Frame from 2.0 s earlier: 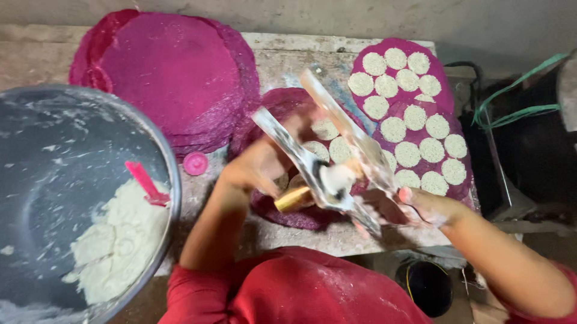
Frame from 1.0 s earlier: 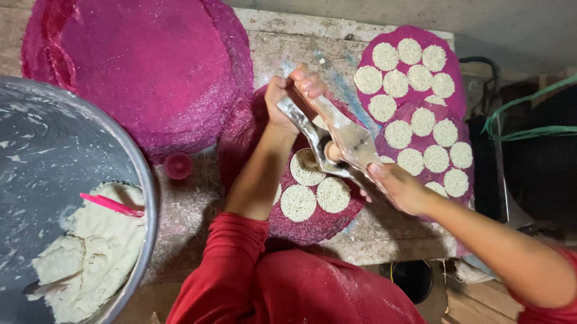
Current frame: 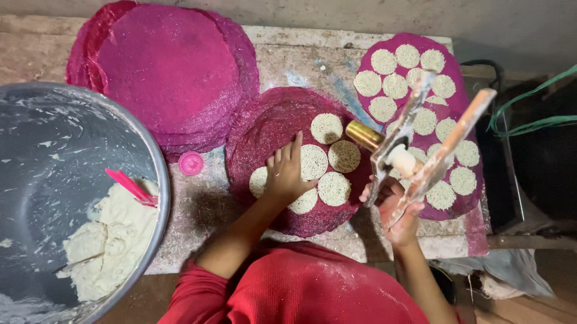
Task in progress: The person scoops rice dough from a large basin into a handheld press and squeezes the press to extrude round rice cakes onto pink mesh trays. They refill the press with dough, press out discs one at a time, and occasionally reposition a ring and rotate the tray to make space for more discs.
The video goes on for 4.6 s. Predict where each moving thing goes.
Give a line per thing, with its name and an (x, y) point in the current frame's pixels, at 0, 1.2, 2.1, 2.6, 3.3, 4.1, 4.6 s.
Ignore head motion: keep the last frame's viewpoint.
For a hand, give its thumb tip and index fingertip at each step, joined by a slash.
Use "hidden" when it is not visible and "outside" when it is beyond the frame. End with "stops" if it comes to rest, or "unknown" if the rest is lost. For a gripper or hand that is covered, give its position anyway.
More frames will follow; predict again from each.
handheld wooden dough press with brass barrel: (408, 162) (412, 169) (303, 167) (294, 165) (296, 161) (304, 149) (387, 144)
white plastic ring mold: (310, 163) (275, 160) (275, 178) (275, 178) (275, 178) (275, 178) (279, 158)
left hand: (316, 181)/(297, 132) (264, 194)/(271, 177) (221, 121)/(233, 123) (222, 128)/(230, 130) (223, 118)/(231, 121) (254, 150)/(258, 133) (282, 183)/(274, 130)
right hand: (423, 208)/(377, 181) (427, 216)/(376, 188) (342, 171)/(350, 196) (321, 172)/(345, 199) (320, 165)/(338, 189) (332, 177)/(326, 165) (411, 184)/(373, 168)

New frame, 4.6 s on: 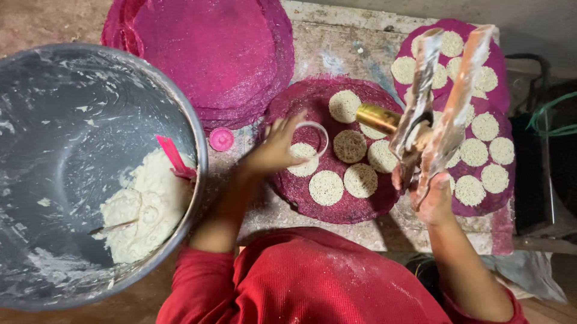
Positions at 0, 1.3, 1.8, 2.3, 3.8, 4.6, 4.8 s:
handheld wooden dough press with brass barrel: (426, 133) (333, 107) (320, 108) (333, 97) (396, 103) (222, 69) (222, 69)
white plastic ring mold: (308, 140) (316, 127) (316, 127) (316, 127) (277, 131) (246, 180) (236, 201)
left hand: (306, 165)/(302, 112) (266, 70)/(280, 82) (251, 65)/(267, 77) (261, 55)/(279, 64) (289, 152)/(253, 106) (257, 171)/(256, 152) (279, 136)/(280, 119)
right hand: (449, 175)/(406, 157) (358, 111)/(376, 138) (346, 114)/(359, 140) (360, 102)/(372, 128) (406, 135)/(378, 144) (380, 104)/(385, 94) (399, 124)/(404, 118)

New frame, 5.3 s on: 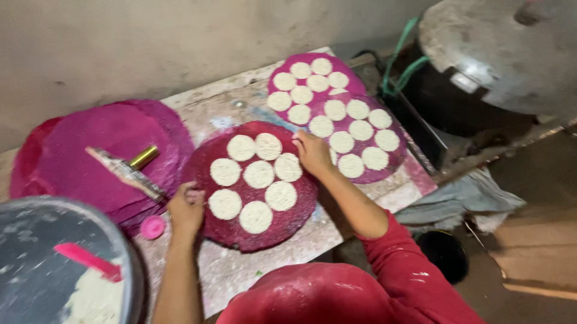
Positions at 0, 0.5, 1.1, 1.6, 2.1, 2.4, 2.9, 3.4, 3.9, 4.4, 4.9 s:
handheld wooden dough press with brass barrel: (128, 172) (128, 172) (128, 172) (134, 177) (149, 138) (237, 120) (351, 132) (386, 147) (402, 142) (378, 151) (385, 149)
white plastic ring mold: (187, 277) (187, 277) (187, 277) (187, 277) (221, 236) (236, 218) (243, 208) (259, 201) (226, 186) (201, 174) (212, 172)
dark pink round mesh tray: (255, 184) (340, 165) (372, 169) (378, 167) stops
thin stack of pink mesh trays: hidden (246, 183) (246, 183) (246, 183) (246, 183) (246, 183) (246, 183) (246, 183) (260, 177) (276, 198) (277, 197)
left hand: (203, 189)/(196, 181) (285, 146)/(285, 134) (288, 150)/(288, 135) (204, 281)/(176, 279) (224, 237)/(216, 239) (235, 215)/(227, 214) (290, 229)/(283, 201) (293, 218)/(292, 215) (211, 149)/(222, 149) (227, 160)/(222, 160) (243, 170)/(235, 166)
right hand: (293, 140)/(293, 137) (398, 141)/(400, 138) (405, 158)/(405, 152) (171, 186)/(169, 165) (180, 157)/(174, 143) (278, 151)/(267, 132) (360, 175)/(356, 164) (384, 192)/(382, 178) (395, 181)/(394, 171) (373, 182)/(374, 172) (377, 186)/(382, 173)

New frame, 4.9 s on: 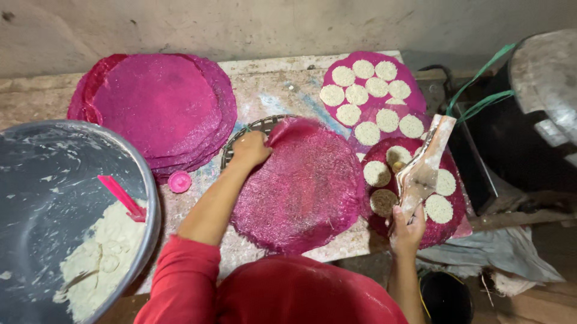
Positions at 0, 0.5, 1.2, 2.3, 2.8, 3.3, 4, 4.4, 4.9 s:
handheld wooden dough press with brass barrel: (418, 176) (416, 177) outside outside outside outside (27, 293) (27, 284) (36, 277)
white plastic ring mold: (246, 144) (258, 146) hidden hidden (263, 187) stops
thin stack of pink mesh trays: (298, 186) (289, 164) stops
dough-covered metal knife: (78, 281) (78, 281) (78, 281) (140, 249) (157, 237) (155, 249) (31, 278) (24, 293) (20, 296)
left hand: (271, 149)/(265, 142) (270, 160)/(282, 151) (217, 299)/(222, 284) (52, 298)/outside (56, 279)/outside (52, 265)/outside (84, 261)/(18, 248) (59, 262)/(37, 243) (70, 258)/outside
right hand: (396, 207)/(404, 197) (398, 208)/(401, 200) (245, 274)/(226, 251) (168, 252)/(169, 239) (181, 235)/(168, 230) (187, 221)/(177, 220) (132, 212)/(110, 217) (114, 236)/(93, 240) (83, 253)/(67, 255)

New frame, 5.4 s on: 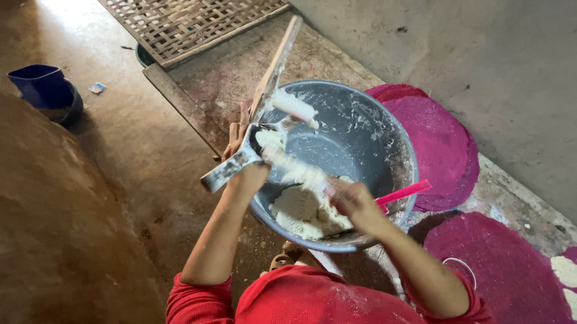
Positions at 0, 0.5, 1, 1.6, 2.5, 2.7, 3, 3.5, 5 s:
handheld wooden dough press with brass barrel: (261, 135) (236, 111) (410, 245) (464, 312) (466, 274) (451, 272) (468, 279) (451, 271) outside
white plastic ring mold: (458, 275) (458, 275) (458, 275) (458, 275) (458, 275) (458, 275) (458, 275) (458, 275) (468, 241)
dough-covered metal knife: (298, 171) (286, 189) (284, 200) stops
left hand: (276, 146)/(268, 123) (254, 131)/(252, 115) (384, 268)/(388, 241) outside (420, 198)/(429, 202) (407, 195)/(413, 203) (421, 206)/(431, 213) (418, 199)/(423, 204) (422, 262)/(439, 212)
right hand: (330, 196)/(319, 180) (309, 202)/(303, 187) (509, 265)/(504, 215) outside/(527, 310) (502, 311)/outside (485, 303)/outside (498, 313)/outside (479, 300)/outside outside

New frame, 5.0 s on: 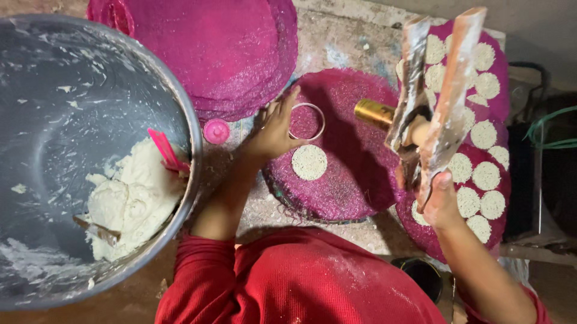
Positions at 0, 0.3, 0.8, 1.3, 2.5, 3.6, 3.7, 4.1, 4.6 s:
handheld wooden dough press with brass barrel: (424, 133) (373, 124) (310, 110) (321, 99) (333, 95) (338, 252) (316, 259) (211, 271) (117, 185)
left hand: (307, 148)/(293, 89) (312, 103)/(316, 69) (219, 61)/(241, 77) (240, 51)/(260, 67) (296, 113)/(276, 89) (326, 264)/(330, 223) (311, 261)/(311, 237) (179, 270)/(189, 240) (130, 212)/(147, 200)
right hand: (450, 180)/(406, 161) (405, 151)/(380, 167) (337, 115)/(356, 140) (349, 105)/(366, 122) (368, 121)/(355, 118) (371, 259)/(379, 208) (364, 263)/(364, 215) (290, 216)/(282, 202) (99, 115)/(39, 115)

